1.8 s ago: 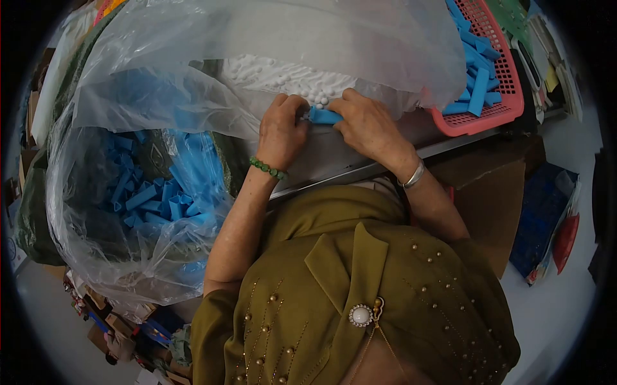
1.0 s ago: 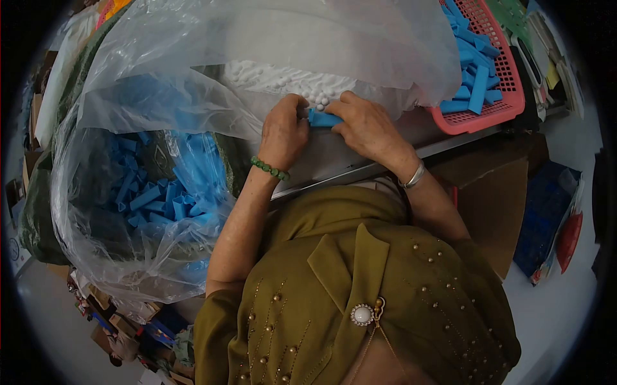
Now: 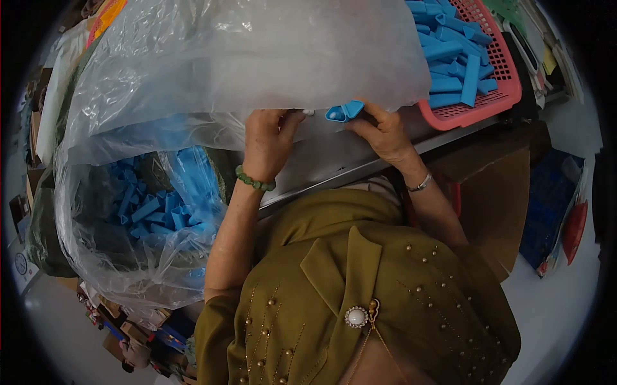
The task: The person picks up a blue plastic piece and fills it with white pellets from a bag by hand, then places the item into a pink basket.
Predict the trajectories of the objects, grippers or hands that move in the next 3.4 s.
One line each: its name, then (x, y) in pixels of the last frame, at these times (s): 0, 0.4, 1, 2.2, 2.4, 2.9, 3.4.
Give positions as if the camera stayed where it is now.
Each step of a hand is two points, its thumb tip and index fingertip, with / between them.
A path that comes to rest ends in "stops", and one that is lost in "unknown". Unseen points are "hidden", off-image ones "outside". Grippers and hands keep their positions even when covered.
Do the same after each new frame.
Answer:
blue triangular plastic tube with flip lid: (344, 113) (339, 113) (312, 117) (488, 36) hidden hidden hidden
small white pellet: (308, 112) (321, 109) hidden hidden hidden hidden hidden
left hand: (299, 116)/(300, 112) (317, 117)/(319, 106) (308, 137)/(300, 107) (283, 172)/(282, 146) (170, 168)/(165, 158) (150, 123)/(151, 130) (191, 243)/(183, 231)
right hand: (347, 125)/(350, 117) (341, 127)/(341, 116) (320, 125)/(303, 107) (509, 42)/(499, 31) (514, 51)/(499, 33) (335, 206)/(323, 200) (273, 191)/(242, 185)

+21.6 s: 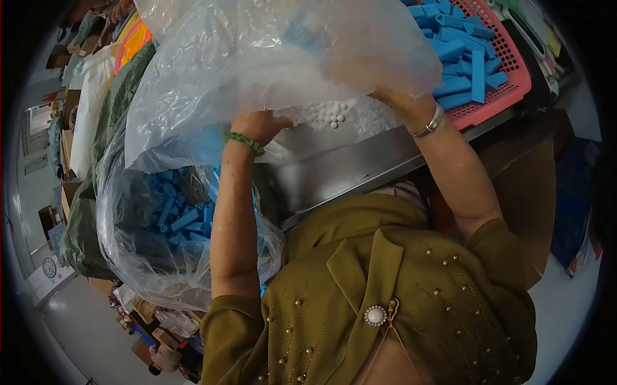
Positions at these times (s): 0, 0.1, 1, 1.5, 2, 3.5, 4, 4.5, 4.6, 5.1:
blue triangular plastic tube with flip lid: (305, 35) (317, 56) (370, 126) (368, 123) (388, 128) (351, 83) (370, 99) (375, 103) (377, 102) (380, 100)
translucent plastic bag of white pellets: (289, 67) (294, 68) (295, 74) (295, 74) (295, 74) (301, 75) (301, 77) (299, 78) (300, 78) (295, 76)
left hand: (284, 117)/(280, 89) (291, 122)/(290, 92) (294, 123)/(295, 99) (291, 113)/(291, 92) (271, 115)/(268, 95) (257, 72)/(247, 74) (261, 65)/(252, 55) (273, 76)/(267, 62) (274, 80)/(268, 65) (288, 81)/(283, 62)
right hand: (326, 59)/(314, 46) (328, 75)/(321, 60) (370, 139)/(370, 125) (368, 136)/(371, 120) (380, 146)/(391, 127) (342, 88)/(343, 86) (357, 99)/(356, 100) (366, 105)/(365, 104) (368, 105)/(366, 103) (368, 108)/(369, 100)

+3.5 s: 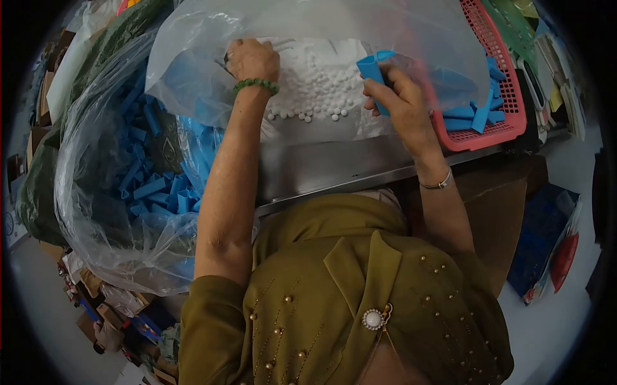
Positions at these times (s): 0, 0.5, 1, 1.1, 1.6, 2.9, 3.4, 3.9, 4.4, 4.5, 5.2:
blue triangular plastic tube with flip lid: (375, 81) (390, 101) (394, 106) (396, 106) (394, 105) (370, 122) (372, 124) (375, 122) (425, 168) (454, 164) (436, 108)
translucent plastic bag of white pellets: (313, 61) (311, 63) (310, 63) (312, 64) (310, 60) (311, 61) (311, 61) (311, 61) (311, 61) (311, 61) (297, 50)
left hand: (270, 45)/(257, 45) (275, 40)/(268, 27) (285, 54)/(282, 38) (285, 58)/(283, 42) (302, 62)/(302, 42) (329, 123)/(344, 104) (301, 131)/(309, 108) (309, 119)/(317, 97) (262, 151)/(266, 135) (234, 144)/(237, 130) (223, 63)/(227, 57)
right hand: (368, 83)/(365, 82) (381, 97)/(374, 99) (387, 105)/(382, 105) (389, 106)/(383, 105) (383, 110)/(383, 102) (369, 138)/(373, 123) (371, 138)/(376, 119) (377, 135)/(380, 120) (409, 170)/(415, 165) (430, 157)/(435, 157) (411, 98)/(417, 108)

